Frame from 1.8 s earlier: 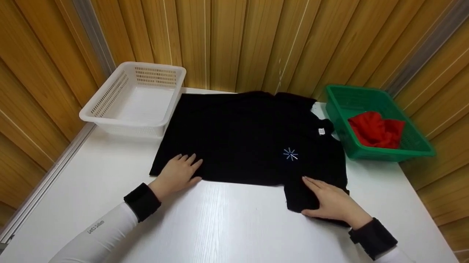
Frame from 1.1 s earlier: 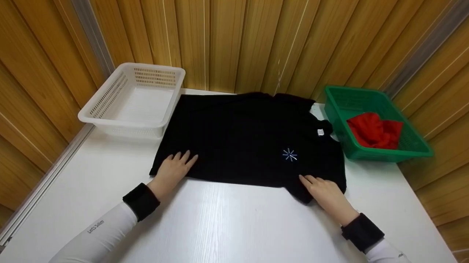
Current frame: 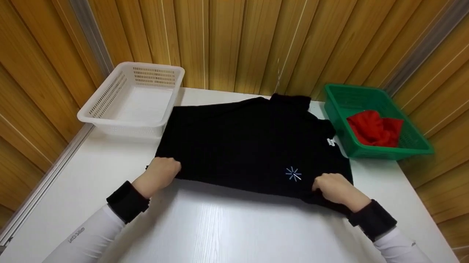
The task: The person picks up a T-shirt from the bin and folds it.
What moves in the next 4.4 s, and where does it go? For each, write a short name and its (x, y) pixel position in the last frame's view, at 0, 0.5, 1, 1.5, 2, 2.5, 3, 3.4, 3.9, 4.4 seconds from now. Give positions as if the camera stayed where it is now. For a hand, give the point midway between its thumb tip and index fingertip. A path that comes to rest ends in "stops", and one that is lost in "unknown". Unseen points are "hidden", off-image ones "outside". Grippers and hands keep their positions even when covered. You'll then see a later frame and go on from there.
black T-shirt: (251, 150) (251, 148) (250, 147) (249, 146) (249, 146) (250, 145) (250, 149) (251, 156) (251, 166) (253, 171)
left hand: (174, 175) (180, 154) (178, 151) (179, 150) (176, 146) (194, 161) unknown
right hand: (322, 193) (320, 161) (308, 145) (302, 152) (295, 174) (301, 175) (302, 179) (305, 188) (308, 200) (314, 199)

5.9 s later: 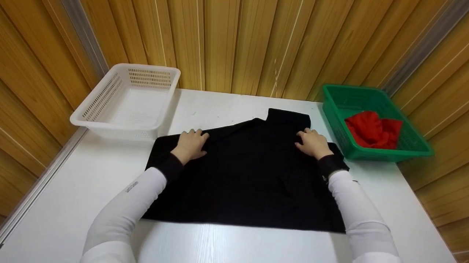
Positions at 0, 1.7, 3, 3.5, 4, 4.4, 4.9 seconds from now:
black T-shirt: (250, 175) (249, 182) (249, 180) (249, 184) stops
left hand: (209, 147) (191, 145) (183, 138) (178, 152) (171, 150) (169, 157) (177, 162)
right hand: (301, 142) (304, 160) (312, 142) (309, 184) (319, 193) (323, 190) (317, 182)

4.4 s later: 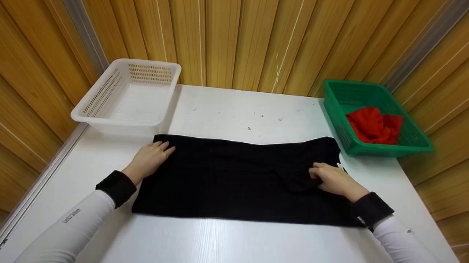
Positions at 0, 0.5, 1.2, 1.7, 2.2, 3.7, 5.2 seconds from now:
left hand: (171, 153) (178, 158) (192, 153) unknown
right hand: (323, 186) (318, 178) (330, 158) (331, 158) (327, 158) (308, 160) (324, 175)

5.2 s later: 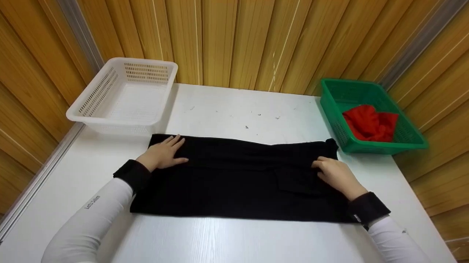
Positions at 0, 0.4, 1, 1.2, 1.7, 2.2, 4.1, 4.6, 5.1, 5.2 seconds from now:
black T-shirt: (246, 179) (247, 179) (247, 179) (246, 179) (246, 179) (247, 166) (239, 146) (236, 147) (239, 150) (241, 149)
right hand: (321, 172) (322, 178) (303, 179) (302, 179) (291, 189) (291, 172) (277, 129) (251, 128) (245, 126) (243, 127)

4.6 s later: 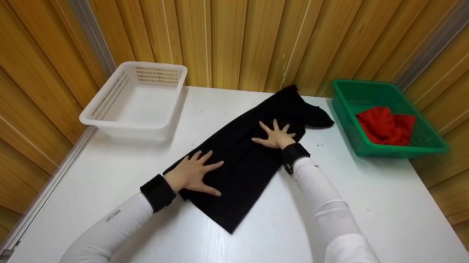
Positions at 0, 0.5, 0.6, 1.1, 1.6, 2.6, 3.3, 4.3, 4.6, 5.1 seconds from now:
black T-shirt: (245, 152) (249, 155) (250, 154) (252, 153) (252, 154) (253, 155) (252, 156) (252, 156) (252, 156) (257, 157)
left hand: (225, 181) (244, 186) (247, 188) unknown
right hand: (261, 132) (255, 130) (253, 131) (244, 132) (257, 145) (272, 200) (274, 215) (277, 207) (276, 208) (294, 210)

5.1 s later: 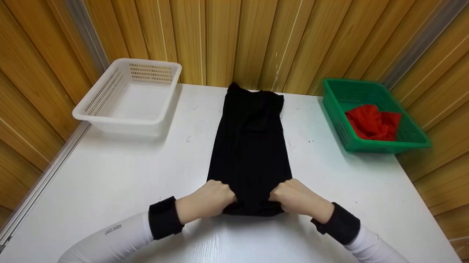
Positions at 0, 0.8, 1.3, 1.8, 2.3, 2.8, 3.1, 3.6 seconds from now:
black T-shirt: (250, 151) (253, 144) (252, 140) (251, 140) (251, 140) (245, 143) stops
left hand: (226, 203) (233, 149) (225, 135) (239, 157) (236, 171) (229, 175) (225, 182) (221, 176)
right hand: (286, 202) (285, 156) (283, 142) (272, 157) unknown

